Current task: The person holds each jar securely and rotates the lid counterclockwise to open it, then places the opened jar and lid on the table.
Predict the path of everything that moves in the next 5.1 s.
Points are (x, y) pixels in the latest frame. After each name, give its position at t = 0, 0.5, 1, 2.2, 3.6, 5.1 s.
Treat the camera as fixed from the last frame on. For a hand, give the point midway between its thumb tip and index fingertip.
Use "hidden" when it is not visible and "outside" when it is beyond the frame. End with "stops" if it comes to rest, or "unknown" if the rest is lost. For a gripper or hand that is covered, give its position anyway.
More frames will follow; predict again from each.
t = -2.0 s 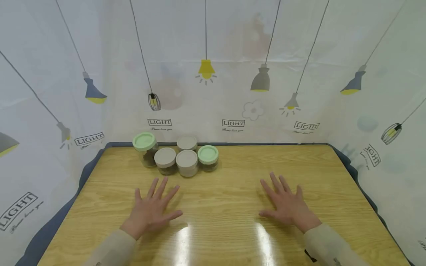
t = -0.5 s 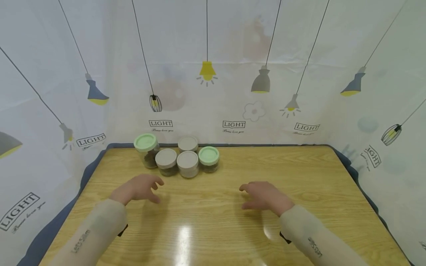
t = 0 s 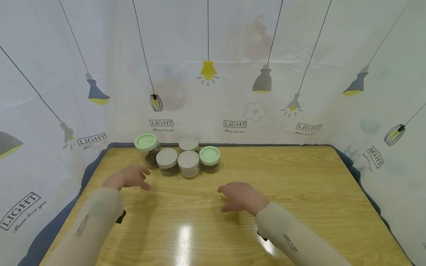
tall glass jar with dark contents: (150, 155) (150, 155) (150, 155) (150, 155) (136, 174) (191, 193)
mint green lid of the tall jar: (146, 142) (146, 142) (146, 142) (146, 142) (130, 160) (189, 177)
left hand: (155, 179) (147, 166) (152, 155) (153, 149) (140, 165) (194, 182)
right hand: (221, 197) (207, 203) (207, 204) (201, 201) (211, 201) (227, 195)

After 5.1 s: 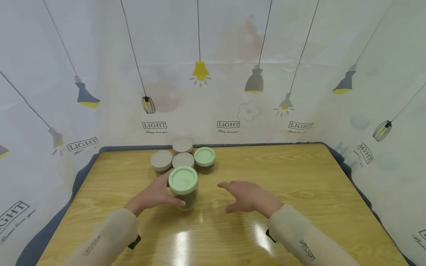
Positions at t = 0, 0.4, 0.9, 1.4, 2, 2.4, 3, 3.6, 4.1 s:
tall glass jar with dark contents: (186, 195) (207, 196) (222, 198) (227, 201) (226, 202) (226, 202) (230, 206) stops
mint green lid of the tall jar: (183, 179) (205, 179) (222, 182) (228, 184) (228, 185) (228, 187) (231, 189) stops
left hand: (188, 184) (209, 184) (225, 188) (232, 189) (232, 192) (232, 194) stops
right hand: (222, 195) (231, 187) (222, 182) (222, 180) (222, 184) (221, 185) (224, 187) (222, 186) (224, 192)

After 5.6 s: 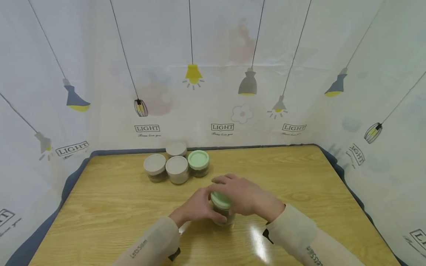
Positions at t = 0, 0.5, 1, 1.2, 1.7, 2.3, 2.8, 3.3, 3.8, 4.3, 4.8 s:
right hand: (219, 199) (216, 186) (218, 196) (220, 200) (215, 187) (220, 202) (214, 187) (218, 196) (222, 201) (222, 202) (222, 198)

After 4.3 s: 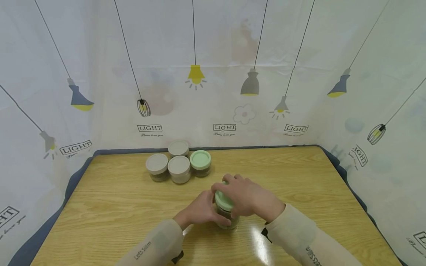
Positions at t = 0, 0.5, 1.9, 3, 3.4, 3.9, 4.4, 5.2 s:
tall glass jar with dark contents: (226, 214) (227, 213) (241, 193) (259, 180) (268, 178) (278, 178) stops
mint green lid of the tall jar: (227, 197) (227, 193) (279, 193) (293, 207) (298, 208) (299, 208) (303, 209) (292, 208)
left hand: (231, 202) (232, 204) (244, 189) (261, 177) (270, 175) (279, 174) (283, 175) (280, 172)
right hand: (224, 202) (224, 198) (269, 195) (285, 205) (289, 207) (290, 206) (293, 205) (287, 203)

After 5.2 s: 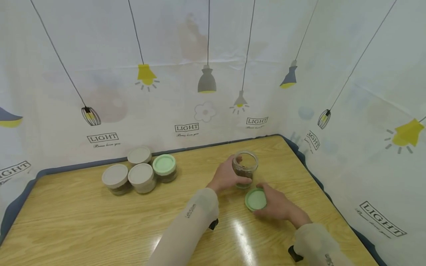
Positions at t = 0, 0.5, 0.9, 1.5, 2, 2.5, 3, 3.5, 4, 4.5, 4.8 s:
left hand: (245, 166) (246, 167) (248, 168) (251, 168) (238, 176) (220, 192) (190, 202) (147, 205) (115, 198) (116, 185) (122, 181)
right hand: (254, 196) (253, 199) (258, 196) (261, 195) (258, 195) (245, 194) (219, 194) (200, 196) (190, 199) stops

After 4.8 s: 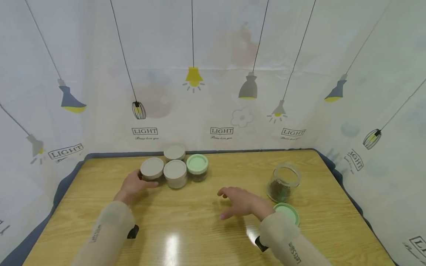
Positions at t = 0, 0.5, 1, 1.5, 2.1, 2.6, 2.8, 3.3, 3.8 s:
short gray-lidded jar with dark contents: (153, 171) (153, 172) (152, 172) (152, 172) (145, 173) (146, 183) (150, 189) (172, 199) (194, 203)
left hand: (156, 175) (160, 171) (159, 171) (158, 171) (150, 171) (152, 181) (156, 187) (177, 195) (198, 201)

